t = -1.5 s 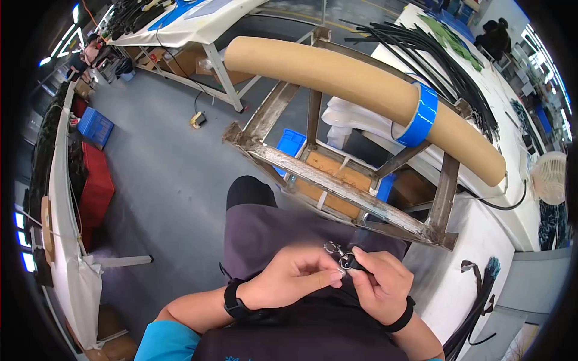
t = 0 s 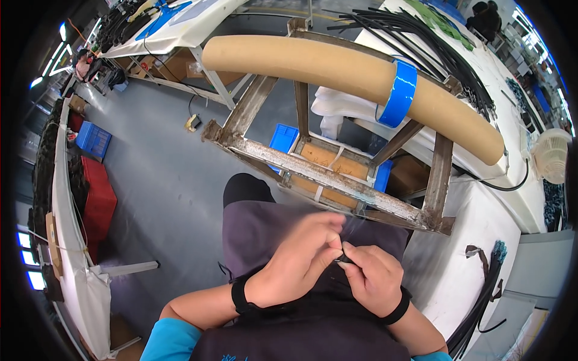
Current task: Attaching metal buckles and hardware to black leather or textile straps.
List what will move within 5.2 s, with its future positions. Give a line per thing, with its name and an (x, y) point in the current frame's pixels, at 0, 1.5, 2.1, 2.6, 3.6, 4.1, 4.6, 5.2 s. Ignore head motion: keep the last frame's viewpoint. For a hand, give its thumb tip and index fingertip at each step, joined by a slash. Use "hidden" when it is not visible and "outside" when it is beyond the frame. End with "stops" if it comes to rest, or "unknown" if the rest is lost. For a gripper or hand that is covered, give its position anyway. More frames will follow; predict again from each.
black strap with metal snap hook: (346, 259) (356, 271) (353, 274) (363, 266) (362, 268) (366, 269) (355, 274) (353, 261)
left hand: (337, 253)/(335, 247) (338, 272)/(340, 261) (344, 259)/(349, 253) (342, 266)/(348, 260) (339, 269)/(343, 257) (342, 265)/(348, 257) (334, 255)/(344, 255) (330, 258)/(334, 255)
right hand: (345, 263)/(346, 244) (343, 280)/(352, 267) (344, 281)/(356, 266) (357, 270)/(363, 269) (348, 280)/(359, 258) (358, 273)/(362, 266) (348, 284)/(359, 265) (357, 269)/(357, 254)

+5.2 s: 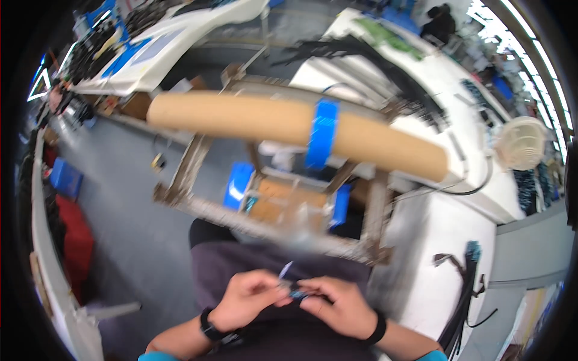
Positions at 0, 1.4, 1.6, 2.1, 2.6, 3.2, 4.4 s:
black strap with metal snap hook: (303, 293) (314, 305) (314, 306) (297, 311) (287, 298) (299, 295) hidden
metal thread snips: (457, 147) (360, 291) (308, 289) (311, 294) (465, 166) (456, 147) (456, 147)
left hand: (281, 292)/(284, 289) (279, 306)/(284, 294) (281, 306)/(284, 295) (277, 298)/(277, 297) (274, 283)/(276, 286) (277, 276)/(272, 282) (279, 260)/(293, 270)
right hand: (305, 300)/(304, 287) (376, 293)/(368, 298) (325, 291)/(327, 292) (326, 296)/(325, 301) (467, 172)/(463, 173) (440, 227)/(435, 229) unknown

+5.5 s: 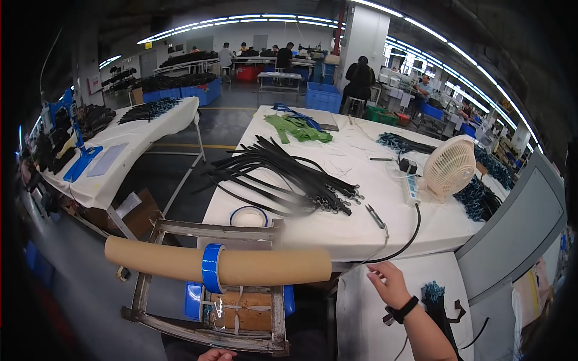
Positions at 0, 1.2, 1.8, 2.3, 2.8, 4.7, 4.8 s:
black strap with metal snap hook: hidden (474, 342) outside outside outside outside outside
left hand: (228, 355)/(236, 355) (246, 360)/(250, 358) outside outside outside outside outside
right hand: (370, 276)/(370, 267) (525, 322)/(512, 327) outside outside outside outside outside

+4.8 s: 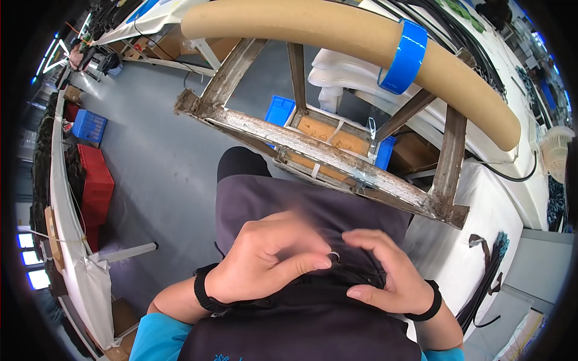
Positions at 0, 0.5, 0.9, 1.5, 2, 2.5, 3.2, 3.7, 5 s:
black strap with metal snap hook: (354, 273) (356, 279) (351, 281) (343, 278) (353, 266) (362, 263) (365, 244) (360, 246) (352, 259)
left hand: (323, 263)/(322, 253) (320, 277)/(318, 262) (308, 294)/(322, 294) (317, 276)/(321, 264) (323, 260)/(329, 252) (326, 259)/(339, 235) (325, 245)/(332, 237) (319, 249)/(329, 243) (339, 235)/(342, 227)
right hand: (350, 291)/(349, 251) (336, 279)/(340, 270) (342, 288)/(350, 263) (339, 288)/(337, 272) (336, 279)/(347, 253) (345, 270)/(356, 249) (349, 251)/(362, 228) (342, 251)/(353, 230) (335, 268)/(349, 250)

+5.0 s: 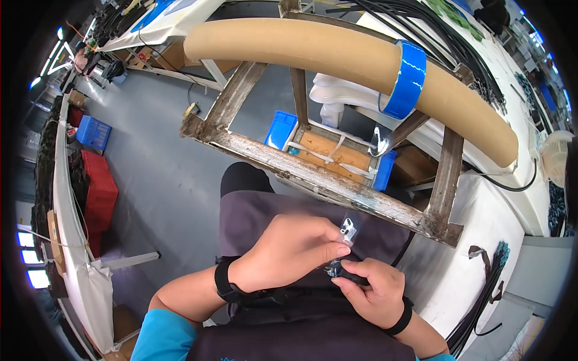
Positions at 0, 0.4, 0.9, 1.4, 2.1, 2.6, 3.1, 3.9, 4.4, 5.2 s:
black strap with metal snap hook: (350, 273) (359, 269) (350, 273) (362, 272) (356, 278) (349, 276) (356, 274) (361, 278) (356, 278) (356, 279)
left hand: (338, 251)/(341, 244) (333, 275)/(337, 264) (333, 259)/(339, 250) (334, 264)/(340, 254) (329, 261)/(334, 250) (335, 263)/(341, 252) (333, 269)/(336, 264) (335, 264)/(340, 262) (332, 268)/(337, 267) (337, 258)/(343, 249)
right hand: (334, 282)/(348, 266) (347, 270)/(354, 265) (338, 285)/(350, 264) (348, 278)/(353, 261) (373, 275)/(375, 272) (342, 285)/(350, 270) (351, 277)/(357, 279) (348, 285)/(357, 273) (356, 266)/(358, 286) (346, 285)/(356, 270)

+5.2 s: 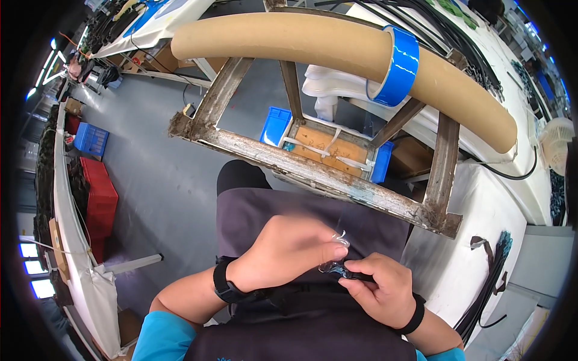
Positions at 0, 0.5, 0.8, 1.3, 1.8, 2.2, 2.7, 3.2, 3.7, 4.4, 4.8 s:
black strap with metal snap hook: (352, 274) (352, 265) (332, 269) (346, 264) (329, 261) (363, 267) (350, 270) (351, 282) (344, 285) (350, 276) (351, 272)
metal thread snips: hidden hidden (510, 125) (510, 125) (510, 125) (512, 122) (517, 164) (355, 265) (331, 266) (521, 160) hidden
left hand: (332, 253)/(338, 244) (334, 262)/(339, 253) (318, 255)/(322, 246) (328, 269)/(334, 252) (306, 248)/(310, 246) (325, 262)/(335, 247) (312, 266)/(325, 255) (319, 282)/(328, 269) (323, 286)/(328, 276) (306, 269)/(318, 258) (304, 277)/(314, 260)
right hand: (342, 281)/(352, 265) (349, 272)/(356, 277) (333, 285)/(339, 263) (352, 264)/(350, 265) (442, 228)/(435, 231) (508, 124)/(516, 121) (513, 176)/(512, 168) (368, 269)/(366, 261) (340, 272)/(342, 263) (524, 165)/(515, 166) (510, 135)/(512, 131)

